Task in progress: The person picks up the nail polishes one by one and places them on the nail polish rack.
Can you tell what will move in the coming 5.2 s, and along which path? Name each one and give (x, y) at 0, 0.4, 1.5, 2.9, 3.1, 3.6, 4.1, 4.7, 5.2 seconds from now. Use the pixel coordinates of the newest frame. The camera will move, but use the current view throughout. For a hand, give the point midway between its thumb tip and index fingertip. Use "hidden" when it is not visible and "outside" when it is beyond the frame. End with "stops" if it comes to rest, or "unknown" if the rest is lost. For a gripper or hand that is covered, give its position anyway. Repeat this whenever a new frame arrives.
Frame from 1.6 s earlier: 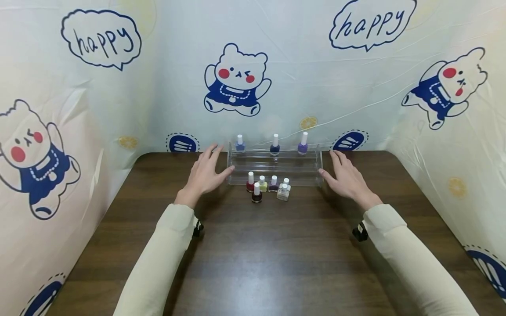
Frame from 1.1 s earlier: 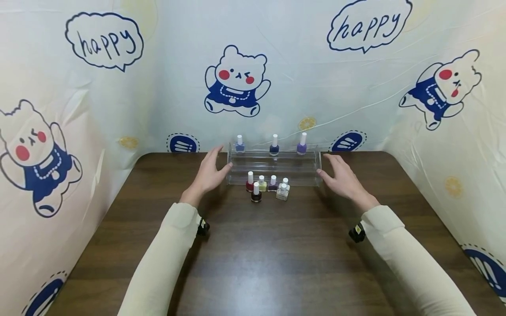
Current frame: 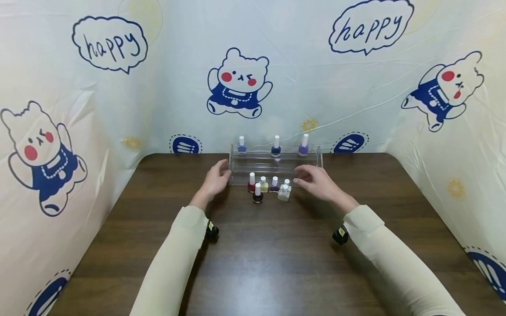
pale cream nail polish bottle: (287, 187) (287, 187) (288, 188) (293, 179) (295, 176) (298, 169) (301, 163) stops
right hand: (287, 177) (282, 180) (280, 183) (286, 174) (288, 172) (291, 165) (294, 158) stops

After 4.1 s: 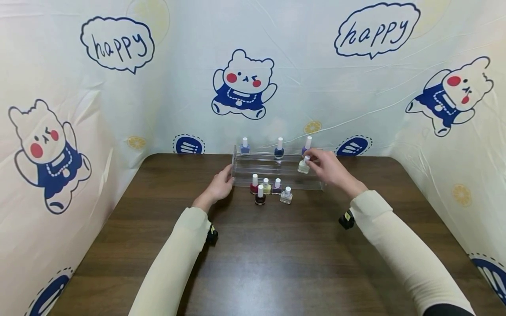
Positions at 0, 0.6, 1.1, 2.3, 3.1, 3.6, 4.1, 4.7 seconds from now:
right hand: (297, 160) (300, 158) (300, 158) (299, 161) (306, 159) (306, 161) (302, 166) (294, 171)

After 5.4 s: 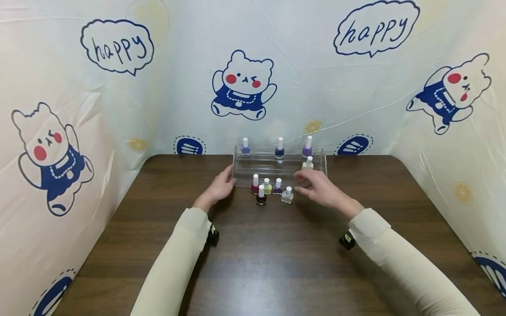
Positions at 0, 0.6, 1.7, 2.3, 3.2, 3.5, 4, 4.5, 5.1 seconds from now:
clear nail polish bottle: (287, 196) (287, 196) (287, 195) (288, 193) (292, 188) (293, 187) (297, 184) (301, 182) (304, 179)
right hand: (287, 184) (281, 191) (280, 191) (280, 188) (284, 184) (285, 183) (290, 179) (294, 177) (297, 174)

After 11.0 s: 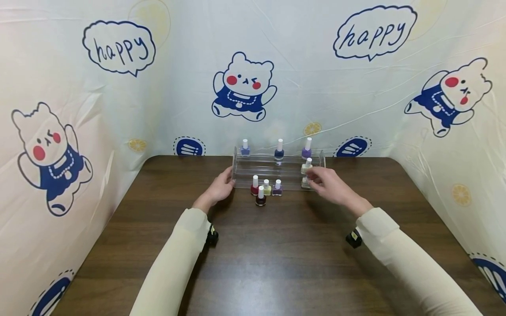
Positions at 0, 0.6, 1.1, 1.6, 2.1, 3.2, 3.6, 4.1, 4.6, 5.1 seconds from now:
dark purple nail polish bottle: (277, 189) (277, 189) (277, 189) (277, 189) (277, 189) (277, 188) (277, 188) (278, 188) (278, 182) (279, 171)
right hand: (299, 179) (291, 178) (285, 178) (281, 179) (276, 179) (268, 184) (268, 184) (269, 182) (270, 177) (271, 166)

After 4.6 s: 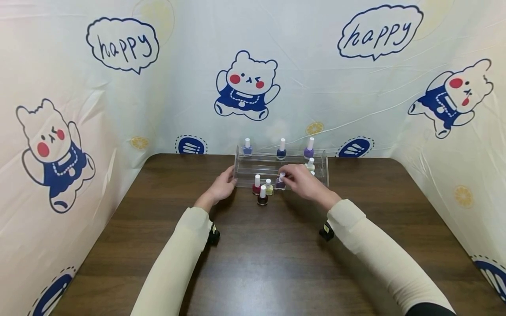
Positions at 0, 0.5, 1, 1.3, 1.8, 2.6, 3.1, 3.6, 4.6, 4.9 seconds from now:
dark purple nail polish bottle: (281, 182) (282, 171) (281, 166) stops
right hand: (272, 176) (273, 165) (273, 159) (273, 158) (273, 158) (272, 160) (276, 159) (280, 162) (271, 175) (264, 178)

